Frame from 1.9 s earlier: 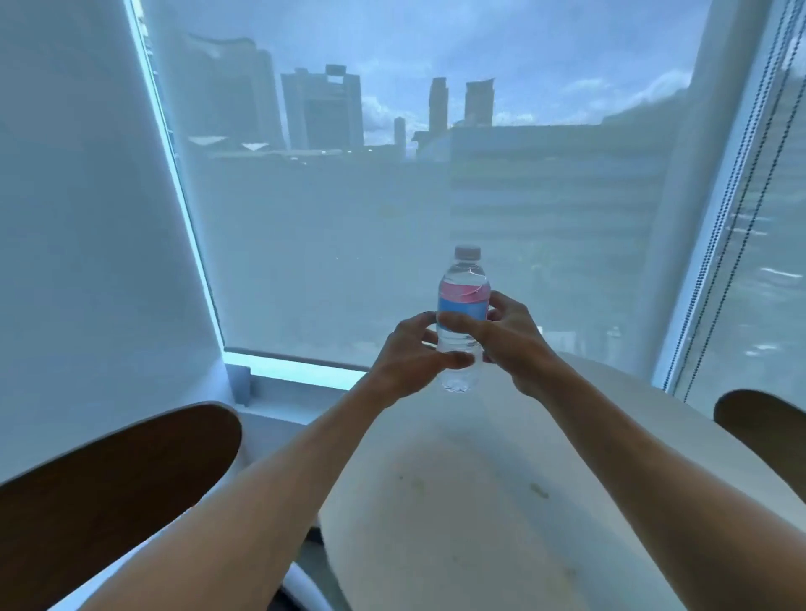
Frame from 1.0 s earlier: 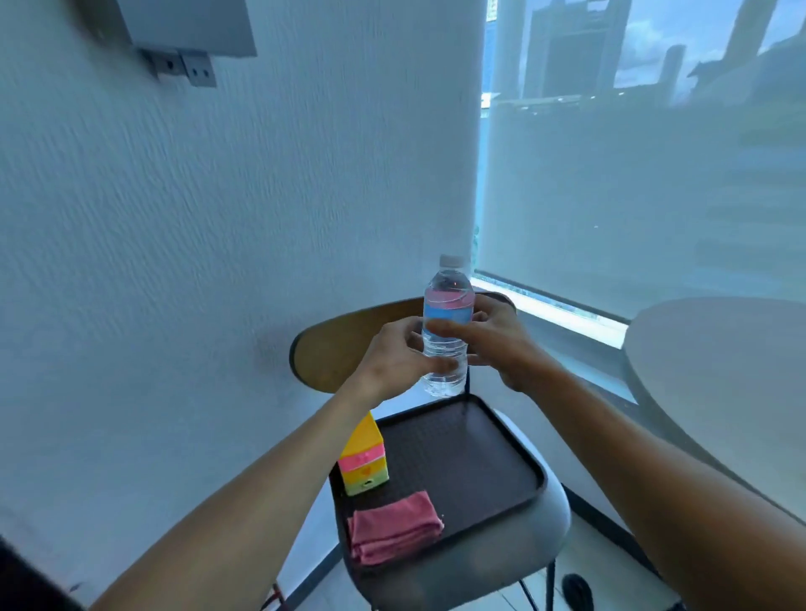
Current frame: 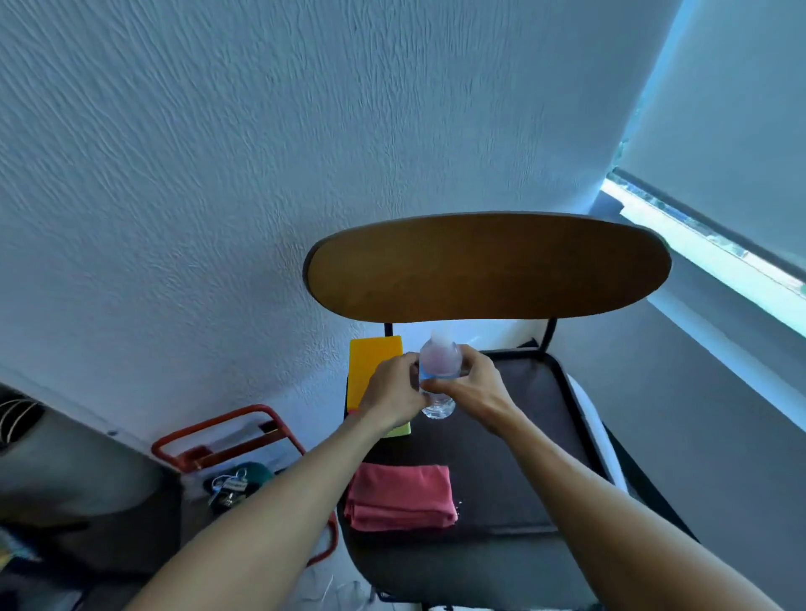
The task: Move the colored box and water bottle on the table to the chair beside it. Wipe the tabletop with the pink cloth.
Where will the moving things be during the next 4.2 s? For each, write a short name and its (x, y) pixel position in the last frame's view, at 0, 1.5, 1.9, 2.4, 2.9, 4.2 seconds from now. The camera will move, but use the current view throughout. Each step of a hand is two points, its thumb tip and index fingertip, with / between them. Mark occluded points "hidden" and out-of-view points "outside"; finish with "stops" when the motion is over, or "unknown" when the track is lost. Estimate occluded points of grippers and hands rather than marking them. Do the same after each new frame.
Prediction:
clear water bottle with pink and blue label: (440, 374) (421, 350) stops
left hand: (440, 399)/(433, 372) (410, 389)/(380, 351) (385, 391)/(356, 363) (374, 472)/(367, 446) (374, 486)/(365, 475) unknown
right hand: (426, 389)/(437, 364) (414, 377)/(426, 359) (426, 411)/(439, 395) (420, 472)/(428, 455) (429, 492)/(434, 483) unknown

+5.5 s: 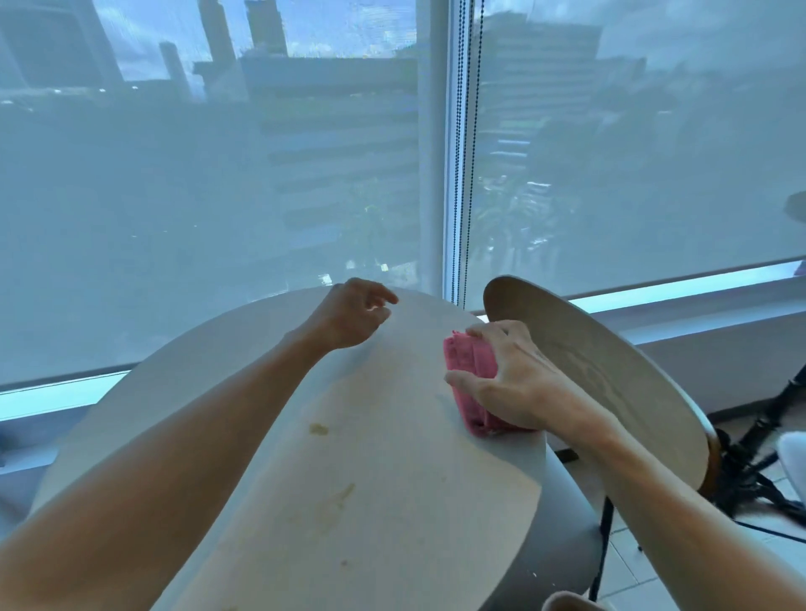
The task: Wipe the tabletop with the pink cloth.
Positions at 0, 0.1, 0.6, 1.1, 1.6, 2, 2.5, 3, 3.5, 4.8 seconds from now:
pink cloth: (477, 383) (475, 383) (427, 352) (293, 444) (393, 328) (290, 354) (230, 477) (308, 336) (166, 404) (390, 357)
left hand: (385, 310)/(396, 304) (352, 313)/(359, 310) (313, 320)/(297, 347) (317, 310)/(315, 324) (210, 351)/(208, 381) (196, 374)/(219, 364) (175, 384)/(198, 342) (96, 470)/(104, 392) (80, 477)/(97, 407) (180, 450)/(202, 416)
right hand: (447, 372)/(462, 328) (433, 367)/(460, 326) (419, 332)/(414, 327) (282, 415)/(249, 395) (387, 304)/(367, 292) (268, 333)/(256, 322) (213, 450)/(167, 462) (297, 310)/(277, 308) (151, 389)/(107, 393) (379, 336)/(348, 335)

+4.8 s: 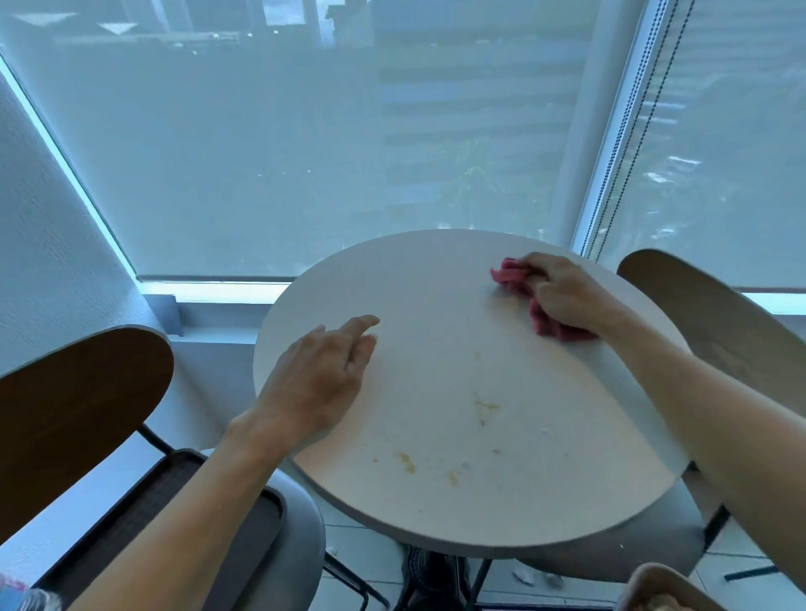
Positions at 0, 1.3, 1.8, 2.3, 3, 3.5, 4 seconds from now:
pink cloth: (538, 300) (444, 320) (551, 314) (630, 380) (480, 444) (585, 434) (442, 435)
left hand: (367, 331)/(378, 312) (336, 357)/(369, 321) (377, 359)/(419, 342) (396, 363)/(437, 339) (395, 374)/(421, 334) outside (378, 531)/(432, 536)
right hand: (529, 278)/(500, 271) (438, 299)/(407, 297) (550, 278)/(528, 255) (622, 355)/(591, 349) (484, 436)/(451, 392) (590, 428)/(551, 378) (450, 435)/(415, 389)

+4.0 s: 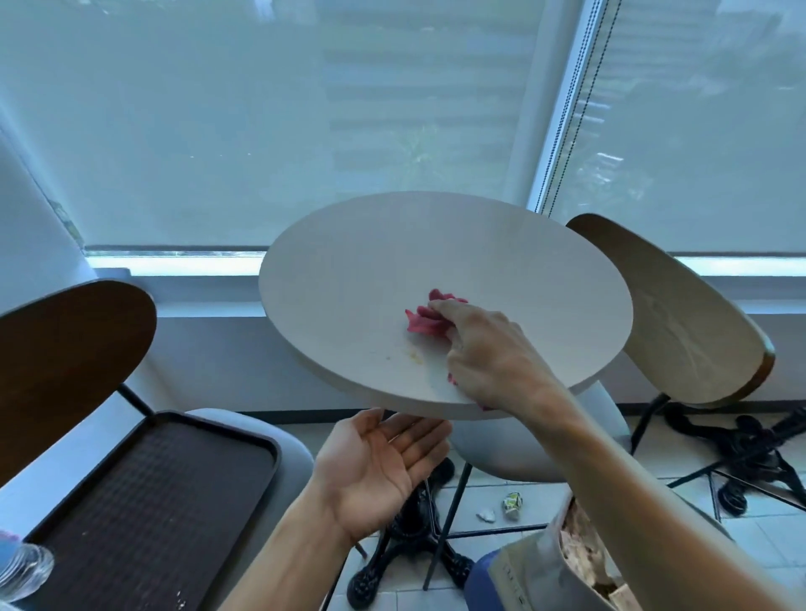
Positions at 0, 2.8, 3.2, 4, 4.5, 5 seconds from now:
pink cloth: (443, 333) (713, 544) (735, 543) (733, 526) (751, 523) (782, 533)
right hand: (451, 329)/(418, 301) (717, 537)/(703, 492) (748, 511)/(738, 491) (724, 511)/(704, 490) (781, 484)/(780, 474) (769, 463)/(776, 457)

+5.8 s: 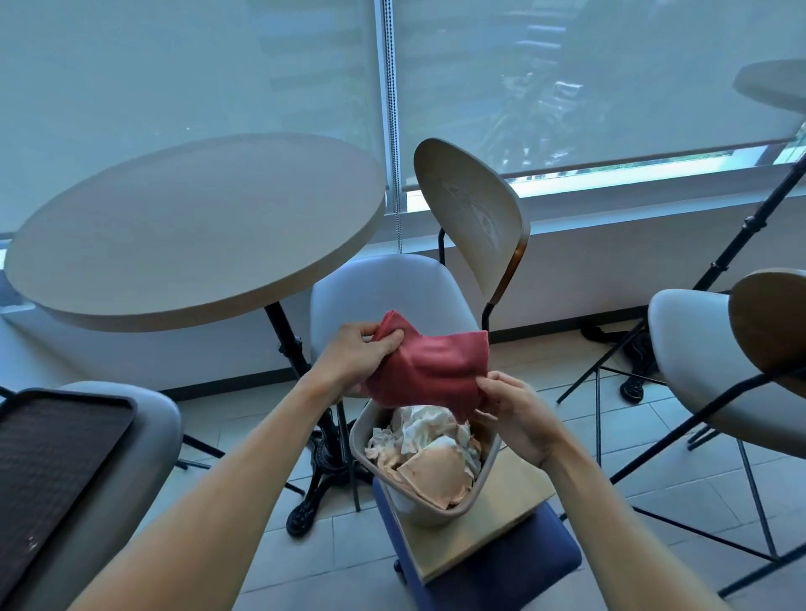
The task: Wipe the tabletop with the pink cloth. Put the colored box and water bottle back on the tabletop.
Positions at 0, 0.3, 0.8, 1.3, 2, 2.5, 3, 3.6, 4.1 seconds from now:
pink cloth: (429, 367) (432, 395) (443, 388) (428, 398) (415, 408) (278, 445) (42, 576) outside outside
left hand: (404, 328)/(405, 328) (406, 389)/(395, 349) (408, 389)/(415, 378) (403, 374)/(400, 370) (384, 424)/(392, 386) (226, 485)/(220, 444) outside outside outside
right hand: (470, 382)/(472, 390) (480, 378)/(477, 383) (495, 372)/(485, 371) (467, 392)/(474, 381) (452, 416)/(440, 393) (303, 434)/(288, 419) (51, 541)/(16, 541) outside outside

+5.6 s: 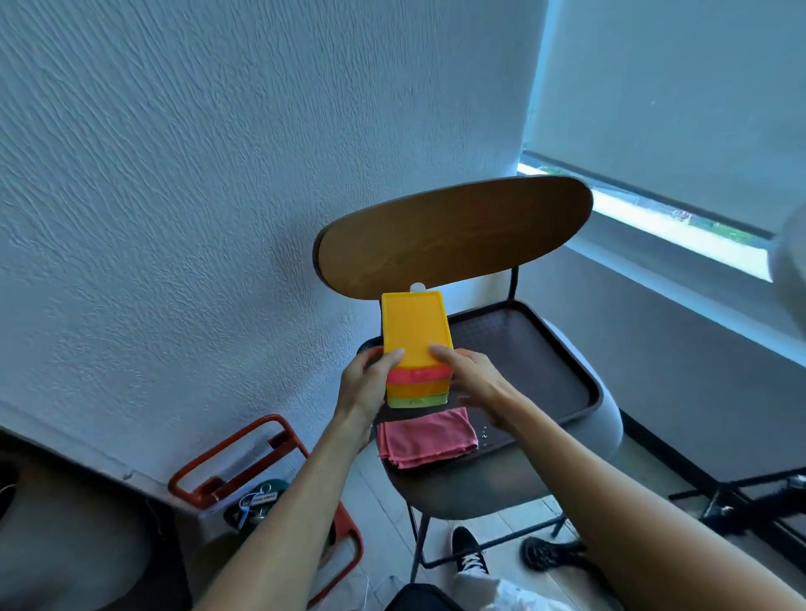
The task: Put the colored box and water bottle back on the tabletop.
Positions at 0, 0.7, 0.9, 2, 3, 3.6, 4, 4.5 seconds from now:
yellow, pink and green drawer box: (416, 349) (659, 190) outside outside outside outside outside hidden
left hand: (398, 345)/(396, 345) (650, 121)/(633, 170) outside outside outside outside (712, 194)/(718, 197) (428, 290)/(436, 291)
right hand: (430, 345)/(430, 360) (715, 149)/(674, 213) outside outside outside outside outside (491, 262)/(487, 266)

